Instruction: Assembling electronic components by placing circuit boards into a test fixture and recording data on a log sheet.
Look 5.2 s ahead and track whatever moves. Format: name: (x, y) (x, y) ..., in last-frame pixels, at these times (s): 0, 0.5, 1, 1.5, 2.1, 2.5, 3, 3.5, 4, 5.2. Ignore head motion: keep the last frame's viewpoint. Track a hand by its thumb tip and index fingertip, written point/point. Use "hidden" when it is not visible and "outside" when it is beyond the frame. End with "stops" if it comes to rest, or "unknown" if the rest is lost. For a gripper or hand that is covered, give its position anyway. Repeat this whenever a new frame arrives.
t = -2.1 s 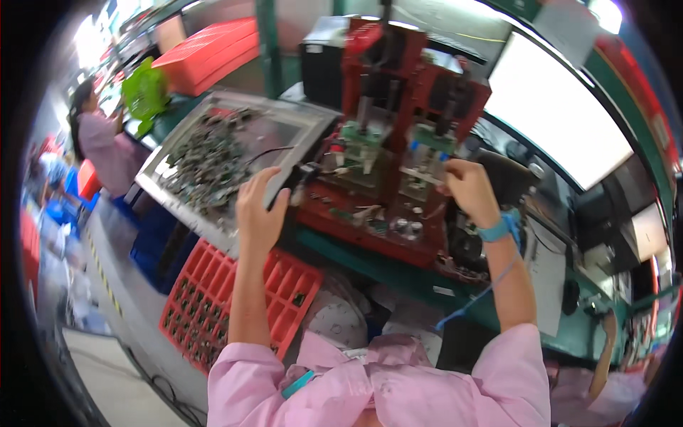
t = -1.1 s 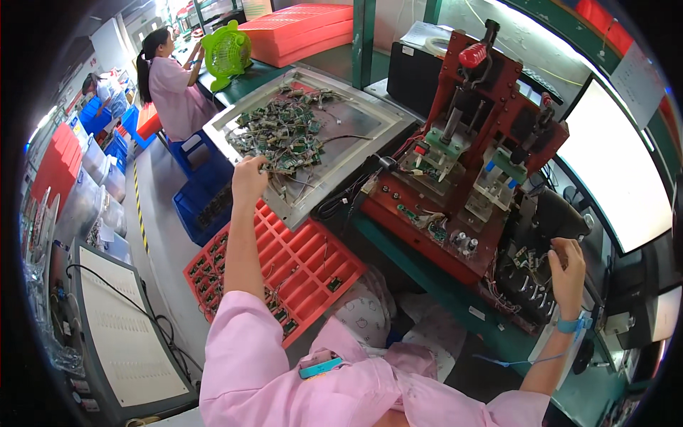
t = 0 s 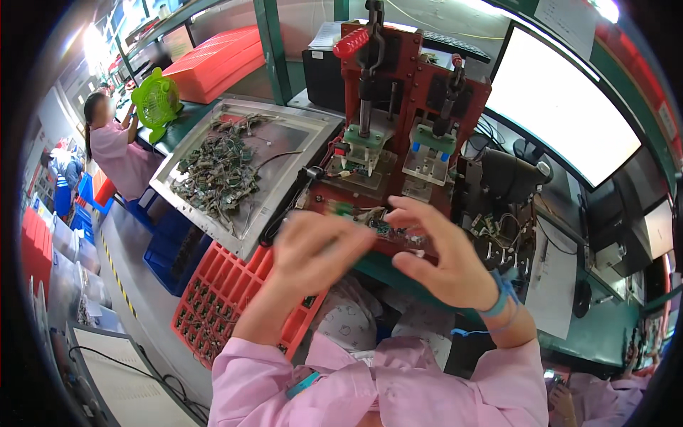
small green circuit board with wires: (339, 209) (415, 210) (415, 185) (417, 184) (423, 183) stops
left hand: (342, 232)/(359, 224) (407, 242)/(422, 220) (408, 213)/(408, 185) (411, 212)/(404, 182) (415, 213)/(407, 181) (416, 215)/(407, 181) (417, 215)/(408, 179) (414, 215)/(407, 173) (419, 216)/(412, 185) (417, 216)/(414, 182)
right hand: (401, 256)/(398, 206) (410, 234)/(422, 206) (420, 191)/(425, 177) (423, 193)/(431, 189) (431, 192)/(438, 189) (432, 191)/(436, 192) (431, 186)/(434, 189) (429, 189)/(429, 186) (437, 188)/(441, 191) (434, 189)/(438, 192)

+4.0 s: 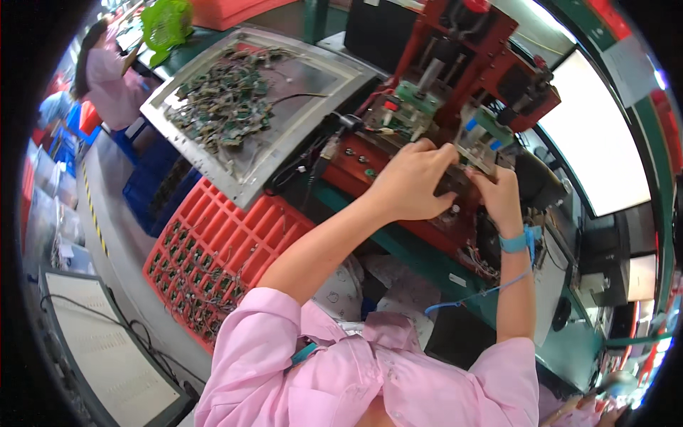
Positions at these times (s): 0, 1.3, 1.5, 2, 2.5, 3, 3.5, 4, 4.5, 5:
small green circuit board with wires: (463, 163) (458, 163) (464, 162) (468, 159) (465, 156) (468, 166) (458, 166) (459, 161) (446, 163) (446, 163)
small toggle clamp lever with red handle: (539, 62) (539, 62) (539, 62) (539, 62) (539, 62) (539, 62) (539, 62) (539, 62) (538, 104) (511, 105)
left hand: (449, 195)/(451, 161) (446, 195)/(453, 158) (447, 199)/(453, 164) (455, 196)/(452, 163) (453, 198)/(454, 160) (454, 204)/(458, 164) (447, 198)/(452, 164) (449, 200)/(449, 154) (434, 172)/(428, 145) (359, 103)/(365, 94)
right hand: (468, 170)/(469, 174) (464, 170)/(466, 174) (469, 168)/(469, 170) (474, 163)/(475, 175) (472, 164)/(475, 177) (474, 169)/(475, 175) (470, 178)/(472, 166) (553, 73)/(566, 55) (526, 99)/(526, 89) (497, 150)/(494, 139)

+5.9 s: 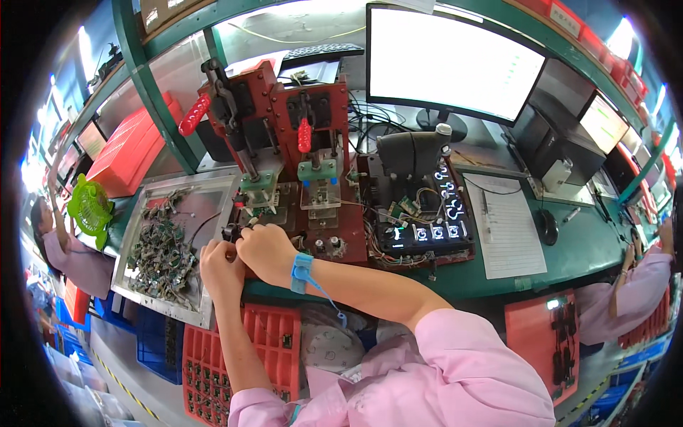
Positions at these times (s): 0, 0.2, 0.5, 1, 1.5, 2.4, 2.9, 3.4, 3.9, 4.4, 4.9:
small toggle clamp lever with red handle: (304, 136) (304, 136) (304, 136) hidden hidden hidden hidden hidden hidden (298, 151) (295, 57)
left hand: (237, 249)/(233, 253) (236, 251)/(232, 253) (238, 250)/(234, 252) (267, 228)/(264, 220) (291, 249)/(288, 241) (324, 248)/(324, 243) (321, 250)/(318, 245) (320, 248)/(316, 244) (240, 207)/(236, 194) (262, 215)/(259, 205) (331, 236)/(322, 212)
right hand: (252, 258)/(249, 251) (250, 257)/(248, 250) (254, 260)/(252, 253) (303, 149)/(294, 145) (300, 155)/(292, 150) (299, 151)/(294, 151) (299, 151)/(293, 151) (300, 153)/(291, 150) (297, 151)/(291, 148) (294, 153)/(287, 138) (276, 74)/(279, 70)

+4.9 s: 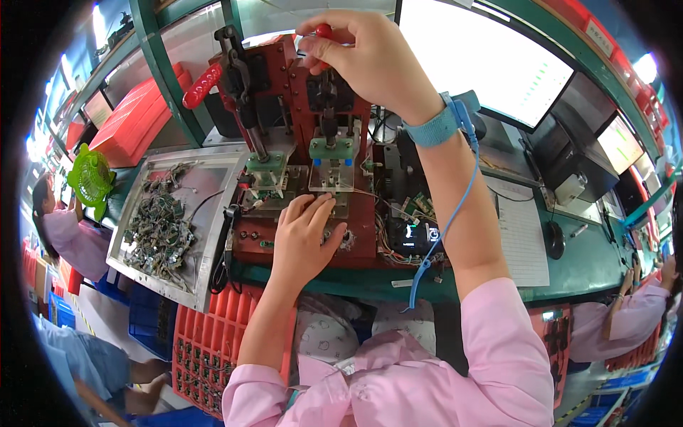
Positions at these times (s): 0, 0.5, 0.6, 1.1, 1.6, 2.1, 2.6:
small toggle clamp lever with red handle: (322, 32) (324, 109) (324, 132) (322, 134) (320, 69) (312, 117) (314, 136)
left hand: (339, 225)/(332, 200) (300, 212)/(295, 192) (265, 197)/(258, 180) (282, 205)/(277, 193) (347, 237)/(336, 204) (339, 236)/(330, 205) (241, 189)/(241, 179)
right hand: (299, 48)/(302, 45) (321, 114)/(310, 113) (328, 124)/(314, 127) (329, 130)/(316, 132) (306, 91)/(306, 79) (315, 115)/(306, 113) (317, 131)/(312, 135)

